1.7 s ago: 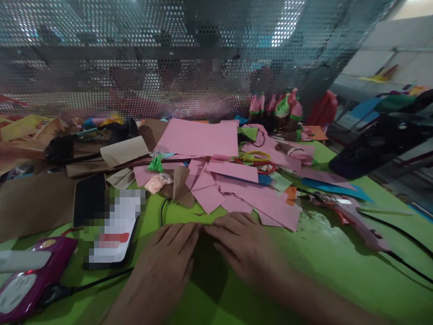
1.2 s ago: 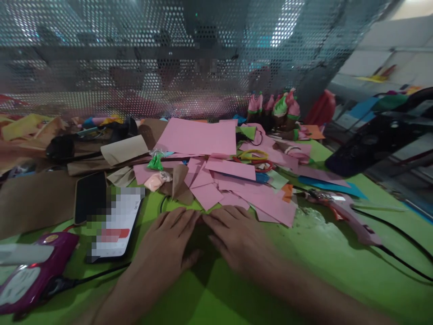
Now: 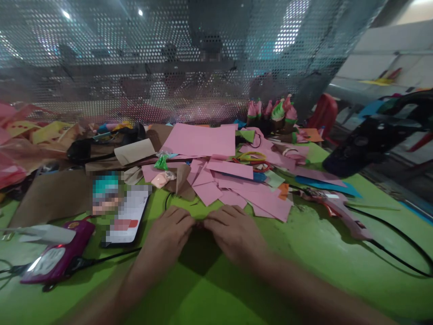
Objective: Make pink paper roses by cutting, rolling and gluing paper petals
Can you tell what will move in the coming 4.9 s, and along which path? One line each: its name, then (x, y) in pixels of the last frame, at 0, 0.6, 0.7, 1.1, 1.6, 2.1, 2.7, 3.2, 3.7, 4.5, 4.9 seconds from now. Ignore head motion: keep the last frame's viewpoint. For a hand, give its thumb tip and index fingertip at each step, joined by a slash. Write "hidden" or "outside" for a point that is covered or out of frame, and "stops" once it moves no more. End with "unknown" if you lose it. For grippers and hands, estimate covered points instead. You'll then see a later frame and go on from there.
curled pink paper petal: (199, 223) (196, 220) (196, 218) (200, 214) (199, 213) (193, 223) (194, 224) (195, 216) (203, 178) (199, 184) (199, 184)
triangular pink paper petal: hidden hidden hidden hidden hidden hidden hidden hidden hidden (200, 158) (201, 177)
yellow pencil: hidden hidden hidden hidden hidden (207, 228) (205, 230) (215, 232) (202, 249) stops
left hand: (189, 223)/(194, 229) (188, 242)/(198, 230) (190, 243)/(198, 229) (187, 240)/(198, 220) (191, 241)/(198, 217) (180, 227)/(189, 207) (196, 227)/(202, 222) (194, 201)/(195, 208) (202, 163)/(204, 159) (198, 156)/(195, 156) (202, 182)/(197, 181)
right hand: (212, 226)/(203, 226) (211, 226)/(199, 218) (211, 225)/(199, 217) (213, 226)/(200, 215) (213, 229)/(201, 214) (219, 222)/(211, 218) (220, 227)/(219, 228) (230, 225)/(219, 233) (228, 237)/(220, 238) (224, 237)/(219, 236) (227, 223)/(222, 218)

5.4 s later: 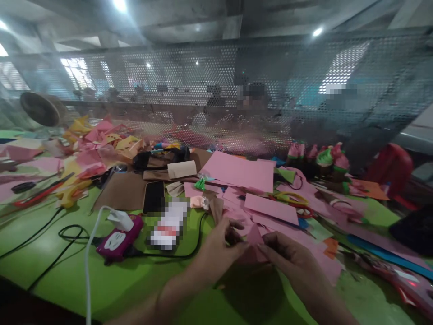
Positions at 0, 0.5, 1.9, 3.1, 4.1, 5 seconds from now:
triangular pink paper petal: (254, 246) (241, 240) (246, 252) (233, 263) (233, 254) (232, 255)
yellow pencil: (222, 286) hidden hidden (247, 310) (234, 270) (238, 274)
left hand: (248, 244)/(243, 229) (238, 236)/(231, 218) (234, 244)/(235, 241) (222, 266)/(232, 267) (216, 270)/(231, 263) (217, 274)/(232, 277)
right hand: (256, 242)/(258, 249) (255, 252)/(249, 233) (266, 258)/(254, 249) (272, 297)/(264, 304) (248, 275)/(238, 273) (248, 283)/(245, 285)

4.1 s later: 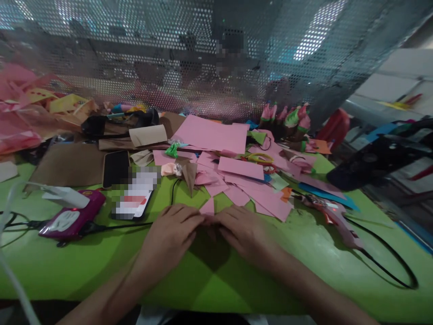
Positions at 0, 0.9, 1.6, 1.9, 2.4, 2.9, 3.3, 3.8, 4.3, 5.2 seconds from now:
yellow pencil: (210, 224) (213, 226) (223, 226) (216, 225) stops
left hand: (191, 227)/(206, 219) (193, 230)/(207, 230) (204, 223)/(212, 228) (203, 224)/(209, 228) (199, 225)/(214, 224) (199, 230)/(209, 235) (202, 229)/(211, 231) (196, 229)/(212, 230) (195, 230)/(211, 228) (200, 229)/(211, 223)
right hand: (221, 226)/(213, 226) (221, 232)/(219, 234) (229, 226)/(222, 224) (226, 230)/(216, 225) (232, 232)/(219, 229) (224, 229)/(219, 233) (225, 229)/(219, 231) (228, 228)/(221, 233) (224, 229)/(221, 234) (227, 233)/(216, 224)

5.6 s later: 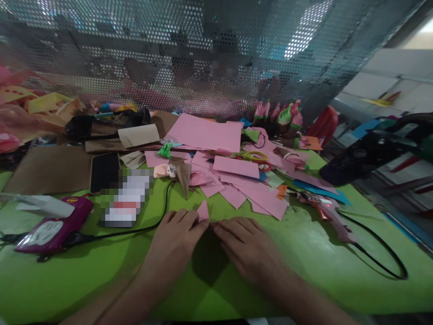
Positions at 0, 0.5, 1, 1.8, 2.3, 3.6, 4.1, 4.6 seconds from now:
triangular pink paper petal: (203, 214) (202, 216) (201, 215) (204, 209) (205, 204) stops
left hand: (194, 229)/(208, 221) (194, 225)/(202, 223) (207, 261)/(210, 234) (203, 246)/(211, 219) (203, 237)/(211, 209) (202, 228)/(207, 202) (205, 213)/(206, 194) (205, 220)/(206, 197)
right hand: (222, 239)/(211, 227) (223, 239)/(211, 226) (220, 236)/(210, 224) (220, 235)/(210, 219) (216, 230)/(210, 211) (212, 227)/(209, 204) (207, 219)/(209, 198) (207, 223)/(208, 199)

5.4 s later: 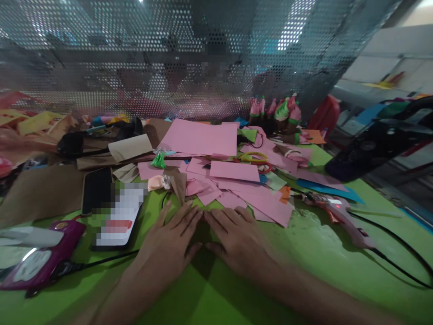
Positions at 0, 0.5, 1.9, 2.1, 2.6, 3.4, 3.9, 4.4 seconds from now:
triangular pink paper petal: (203, 214) (203, 214) hidden (204, 213) (201, 216) (197, 222) (196, 227) (187, 211)
yellow pencil: hidden hidden hidden hidden hidden (214, 223) (216, 225) (229, 200)
left hand: (201, 239)/(203, 212) (200, 235)/(202, 209) (202, 241)/(203, 213) (204, 236)/(202, 210) (203, 240)/(203, 213) (192, 225)/(199, 203) (196, 229)/(199, 222) (181, 214)/(180, 218)
right hand: (206, 242)/(206, 215) (206, 238)/(206, 214) (208, 243)/(206, 216) (209, 238)/(206, 213) (209, 244)/(205, 217) (224, 227)/(216, 220) (225, 225)/(222, 225) (249, 197)/(245, 191)

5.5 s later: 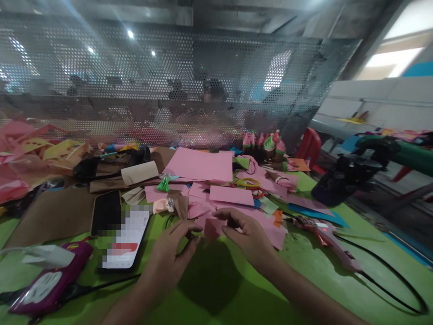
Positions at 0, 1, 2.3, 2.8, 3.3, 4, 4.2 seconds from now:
curled pink paper petal: (197, 208) (205, 211) (235, 222) (227, 228) (222, 221) stops
triangular pink paper petal: (212, 228) (232, 226) (237, 231) (229, 241) (229, 233) stops
left hand: (196, 236)/(202, 232) (192, 208)/(202, 203) (222, 237)/(228, 220) (223, 223)/(225, 219) (214, 212)/(212, 215) (219, 217)/(219, 214) (218, 214)/(220, 215)
right hand: (224, 227)/(213, 218) (230, 219)/(230, 210) (237, 211)/(239, 216) (229, 227)/(228, 220) (225, 221)/(233, 222) (229, 216)/(232, 223) (229, 218)/(231, 222)

